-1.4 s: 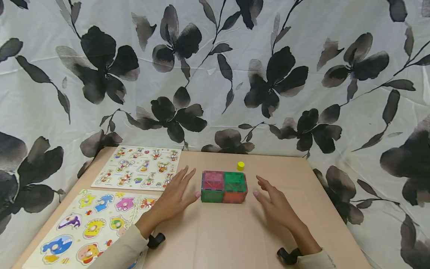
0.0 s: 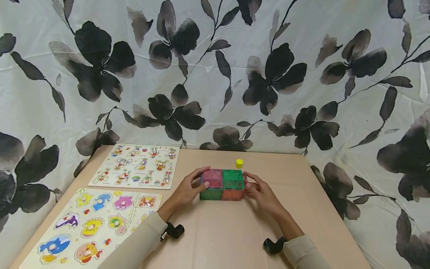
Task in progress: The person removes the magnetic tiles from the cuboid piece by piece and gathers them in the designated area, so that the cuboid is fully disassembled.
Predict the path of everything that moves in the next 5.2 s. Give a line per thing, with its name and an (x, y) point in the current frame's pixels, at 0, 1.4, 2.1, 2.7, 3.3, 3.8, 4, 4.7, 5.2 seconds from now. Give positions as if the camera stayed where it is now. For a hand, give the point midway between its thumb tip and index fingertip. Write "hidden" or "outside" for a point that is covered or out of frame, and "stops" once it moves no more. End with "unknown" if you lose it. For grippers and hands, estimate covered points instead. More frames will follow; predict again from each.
pink square magnetic tile: (244, 185) (263, 184) stops
green square magnetic tile: (232, 179) (232, 179) (232, 179) (232, 179) (233, 176) (261, 172) (270, 174) (288, 185) (288, 186)
right hand: (245, 180) (270, 184) (264, 183) (239, 183) (241, 177) (269, 175) (279, 177) (296, 187) (298, 188)

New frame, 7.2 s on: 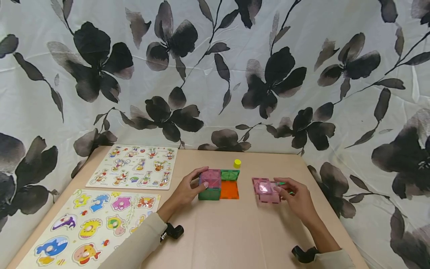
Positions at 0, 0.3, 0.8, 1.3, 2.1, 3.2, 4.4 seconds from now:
pink square magnetic tile: (269, 192) (290, 186) (307, 184) (307, 184) hidden (305, 185) (305, 185)
green square magnetic tile: (230, 175) (230, 175) (230, 175) (230, 175) (230, 175) (230, 173) (260, 190)
right hand: (275, 186) (297, 179) (315, 176) (314, 177) (280, 170) (235, 169) (265, 182)

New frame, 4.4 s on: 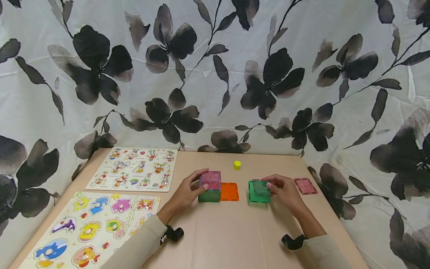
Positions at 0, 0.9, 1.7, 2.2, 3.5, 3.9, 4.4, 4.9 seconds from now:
green square magnetic tile: (259, 191) (267, 211) stops
orange square magnetic tile: (229, 192) (229, 192) (229, 192) (231, 196) (288, 206) (291, 208) stops
right hand: (265, 183) (269, 197) (229, 189) (231, 193) (296, 207) (299, 210) (267, 198) (219, 183)

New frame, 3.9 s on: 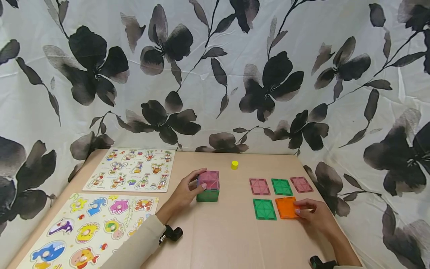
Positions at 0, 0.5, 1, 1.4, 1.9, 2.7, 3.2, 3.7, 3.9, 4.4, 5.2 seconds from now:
pink square magnetic tile: (208, 180) (208, 180) (209, 179) (208, 179) (211, 176) (276, 190) (308, 203) (311, 209) stops
right hand: (295, 210) (264, 198) (217, 184) (213, 181) (220, 175) (285, 191) (318, 205) (324, 212) (318, 208) (258, 196) (211, 198)

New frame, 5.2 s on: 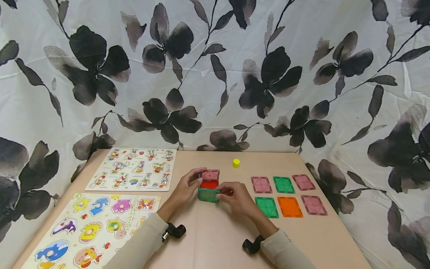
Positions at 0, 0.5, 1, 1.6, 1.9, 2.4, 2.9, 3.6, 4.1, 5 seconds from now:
green square magnetic tile: (209, 195) (220, 202) (252, 217) (271, 234) (271, 237) (269, 245) stops
pink square magnetic tile: (210, 175) (210, 175) (210, 175) (210, 175) (210, 175) (210, 175) (210, 175) (210, 174) (213, 170) (257, 193)
right hand: (214, 195) (225, 197) (257, 208) (275, 223) (275, 226) (264, 209) (226, 187) (213, 175) (218, 170) (262, 186)

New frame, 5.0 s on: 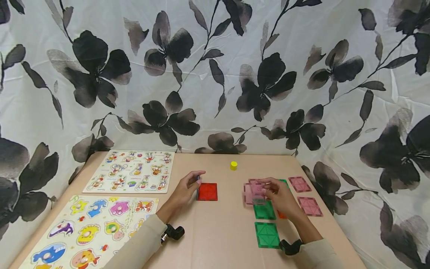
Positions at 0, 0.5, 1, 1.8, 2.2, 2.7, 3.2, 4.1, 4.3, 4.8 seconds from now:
pink square magnetic tile: (255, 194) (287, 219) (296, 231) stops
blue square magnetic tile: (198, 188) (198, 188) (198, 188) (198, 188) (198, 188) (195, 187) (191, 188) (196, 189) (204, 190) (226, 213)
red square magnetic tile: (208, 192) (208, 192) (208, 192) (208, 192) (208, 192) (208, 192) (208, 191) (218, 192) (232, 195) (277, 209)
left hand: (201, 178) (201, 178) (201, 178) (201, 177) (201, 178) (198, 178) (191, 187) (194, 189) (202, 192) (224, 213)
right hand: (260, 187) (292, 212) (302, 223) (290, 215) (257, 200) (225, 191) (208, 192) (215, 193) (228, 196) (273, 211)

